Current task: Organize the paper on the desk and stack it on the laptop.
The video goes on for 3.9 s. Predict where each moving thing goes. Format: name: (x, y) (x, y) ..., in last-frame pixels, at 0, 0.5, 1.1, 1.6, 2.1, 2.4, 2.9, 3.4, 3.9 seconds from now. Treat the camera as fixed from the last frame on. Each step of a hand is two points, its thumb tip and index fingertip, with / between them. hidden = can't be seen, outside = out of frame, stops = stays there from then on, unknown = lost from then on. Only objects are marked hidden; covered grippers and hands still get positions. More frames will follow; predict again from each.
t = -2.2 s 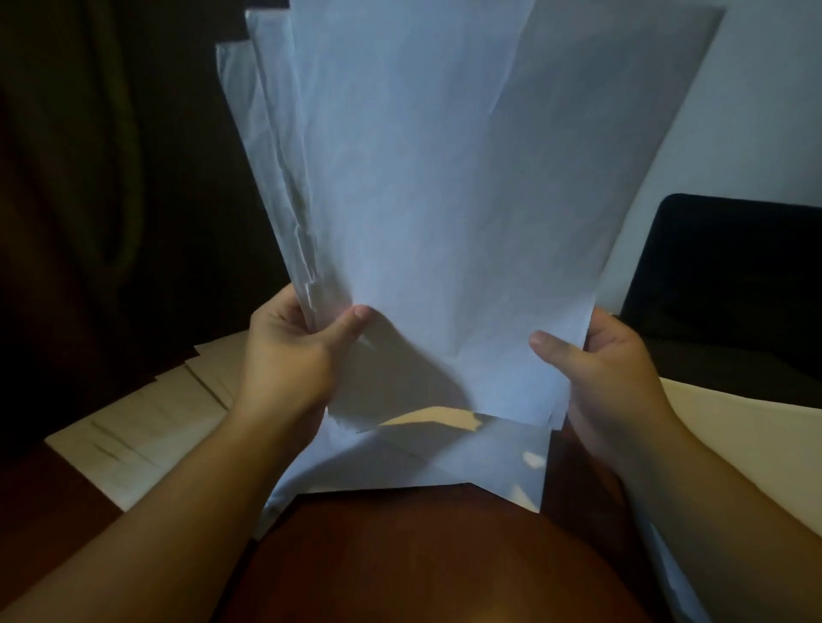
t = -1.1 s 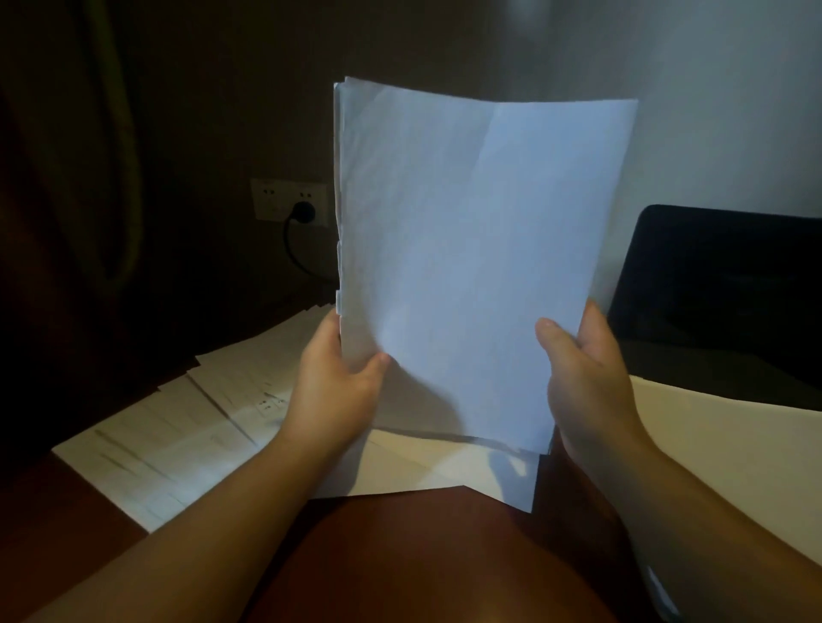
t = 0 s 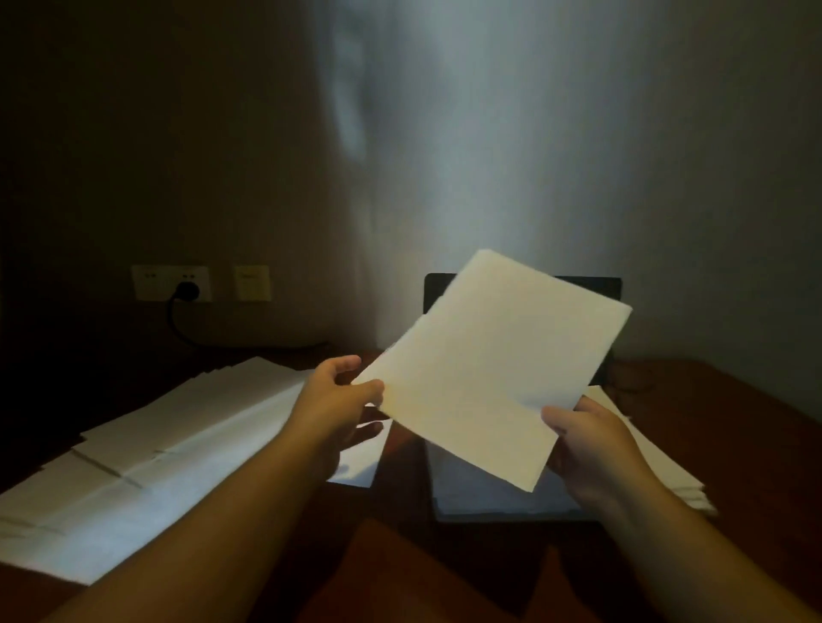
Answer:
sheaf of white paper: (498, 362) (555, 403) (545, 424) (535, 431) stops
sheaf of white paper: (276, 417) (276, 417) (276, 417) (276, 417) (276, 417) (276, 417) (290, 417) (280, 404) (290, 405)
left hand: (387, 389)/(363, 357) (479, 433)/(466, 417) (463, 443)/(452, 421) (363, 427)/(339, 388) (251, 408)/(235, 366) (276, 430)/(272, 409) (272, 423)/(277, 400) (271, 419)/(258, 407) (295, 467)/(303, 407)
right hand: (539, 414)/(532, 393) (559, 444)/(581, 434) (520, 456)/(507, 481) (405, 429)/(413, 414) (284, 420)/(314, 356) (274, 464)/(272, 414) (274, 469)/(273, 447) (316, 405)/(312, 415) (305, 413)/(303, 413)

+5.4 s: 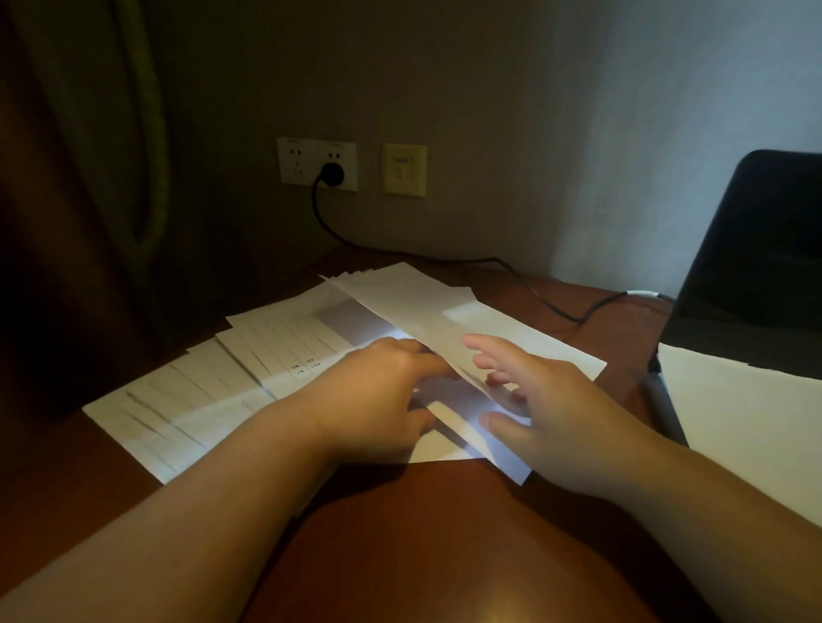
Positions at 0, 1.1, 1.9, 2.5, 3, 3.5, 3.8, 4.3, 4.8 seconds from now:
sheaf of white paper: (462, 340) (474, 327) (475, 341) (475, 339) (485, 328) (484, 318) (486, 322) (499, 290) (489, 298)
left hand: (439, 411)/(472, 369) (485, 453)/(478, 374) (454, 403)/(447, 376) (439, 362)/(434, 333) (459, 349)/(451, 328) (393, 344)/(426, 321) (422, 355)/(450, 326) (412, 377)/(390, 320) (375, 353)/(399, 343)
right hand: (471, 417)/(453, 334) (541, 343)/(528, 301) (452, 459)/(441, 395) (446, 459)/(437, 373) (465, 408)/(459, 362) (495, 370)/(491, 349) (456, 410)/(453, 348) (542, 335)/(519, 281) (523, 345)/(511, 282)

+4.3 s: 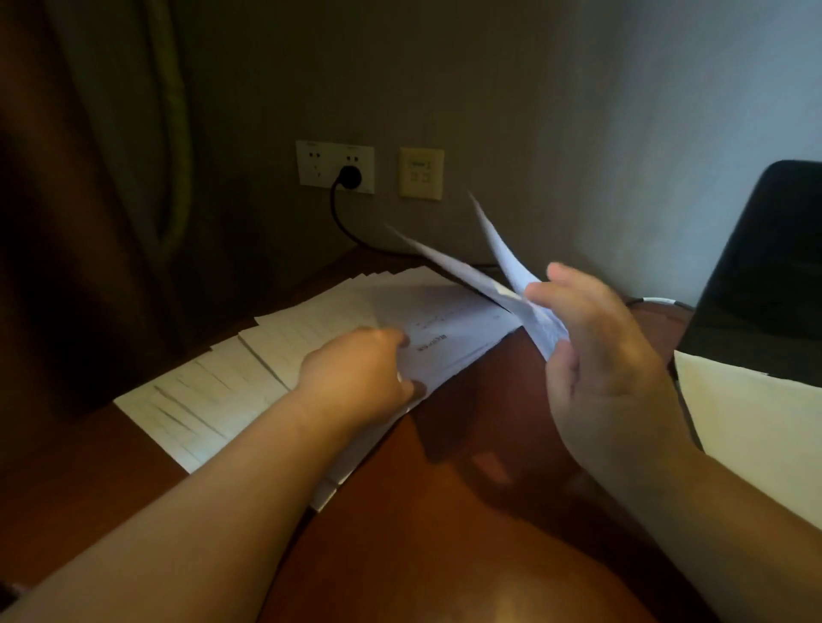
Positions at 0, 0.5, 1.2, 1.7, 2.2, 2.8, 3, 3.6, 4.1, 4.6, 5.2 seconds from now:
sheaf of white paper: (520, 295) (507, 303) (486, 323) (472, 305) (435, 355) (443, 368) (436, 377) (439, 389) (459, 297) (504, 308) (521, 313)
left hand: (428, 379)/(407, 322) (392, 354)/(416, 344) (507, 368)/(516, 348) (297, 258)/(322, 265) (366, 270)/(436, 280) (343, 257)/(429, 279) (346, 217)/(409, 267) (391, 370)/(390, 350) (385, 268)/(385, 252) (444, 278)/(405, 224) (471, 331)/(440, 277)
right hand: (560, 341)/(538, 286) (540, 349)/(531, 287) (509, 383)/(494, 349) (563, 329)/(559, 322) (479, 453)/(444, 385) (471, 439)/(432, 383) (465, 452)/(429, 406) (530, 346)/(531, 289) (606, 267)/(597, 245) (648, 310)/(664, 268) (693, 351)/(704, 309)

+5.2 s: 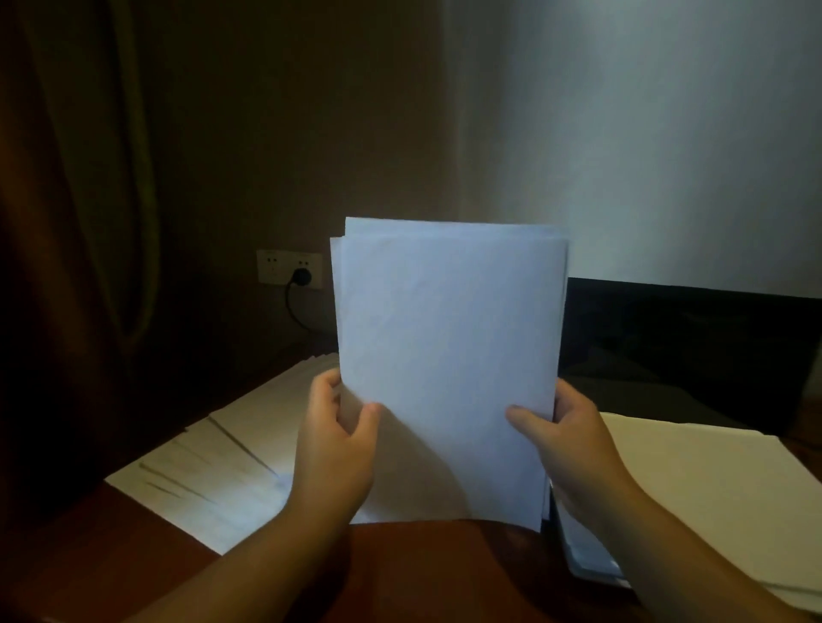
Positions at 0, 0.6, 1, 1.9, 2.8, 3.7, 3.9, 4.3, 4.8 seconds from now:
sheaf of white paper: (447, 379) (459, 367) (546, 399) (796, 473) (546, 441) stops
sheaf of white paper: (276, 411) (276, 411) (276, 411) (276, 411) (276, 411) (276, 411) (315, 398) (351, 386) (395, 411)
left hand: (378, 399)/(357, 366) (377, 396)/(366, 361) (457, 366)/(439, 318) (680, 475)/(633, 433) (594, 493)/(570, 455) (376, 457)/(357, 432) (367, 444)/(359, 437) (421, 412)/(415, 421) (363, 418)/(342, 394)
right hand: (504, 400)/(509, 374) (527, 399)/(519, 380) (625, 464)/(603, 437) (762, 553)/(776, 538) (688, 524)/(653, 555) (409, 410)/(402, 405) (414, 414)/(408, 410) (421, 389)/(406, 394) (455, 413)/(446, 397)

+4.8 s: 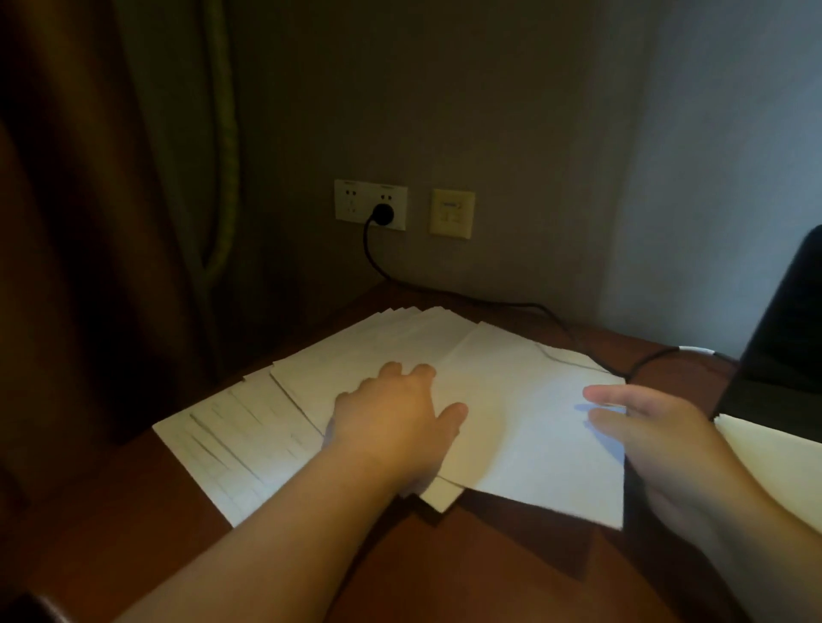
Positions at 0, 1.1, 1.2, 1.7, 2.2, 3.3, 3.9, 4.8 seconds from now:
sheaf of white paper: (520, 405) (511, 409) (513, 411) (510, 405) (499, 391) (494, 379) (501, 373) (487, 400)
left hand: (460, 399)/(432, 362) (396, 363)/(386, 337) (394, 368)/(385, 343) (413, 400)/(428, 378) (401, 370)/(394, 313) (421, 351)/(425, 323) (420, 408)/(388, 358) (396, 351)/(386, 343)
right hand: (593, 413)/(581, 388) (512, 464)/(479, 406) (500, 474)/(477, 404) (500, 470)/(462, 411) (542, 447)/(481, 395) (516, 461)/(485, 394) (549, 443)/(494, 370) (478, 495)/(462, 416)

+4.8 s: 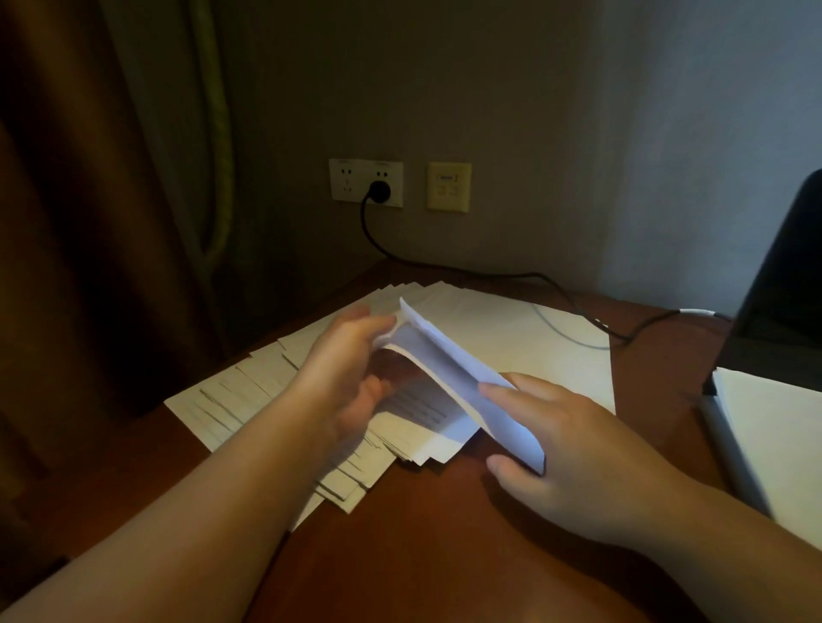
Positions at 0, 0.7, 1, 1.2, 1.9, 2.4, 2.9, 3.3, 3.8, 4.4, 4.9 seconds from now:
sheaf of white paper: (488, 360) (465, 359) (471, 356) (479, 337) (532, 289) (627, 230) (642, 293) (635, 336) (734, 274) outside outside
left hand: (398, 319)/(387, 314) (423, 370)/(426, 376) (425, 377)/(439, 319) (419, 364)/(453, 300) (461, 326)/(472, 226) (490, 309)/(479, 249) (507, 334)/(450, 258) (510, 382)/(479, 322) (548, 338)/(538, 252) (795, 400)/(708, 358) outside
right hand: (482, 451)/(464, 378) (511, 456)/(437, 392) (511, 400)/(518, 307) (528, 353)/(571, 258) (618, 297)/(607, 272) (739, 293)/(739, 251) (751, 385)/(763, 326) (727, 417)/(723, 372) outside outside outside

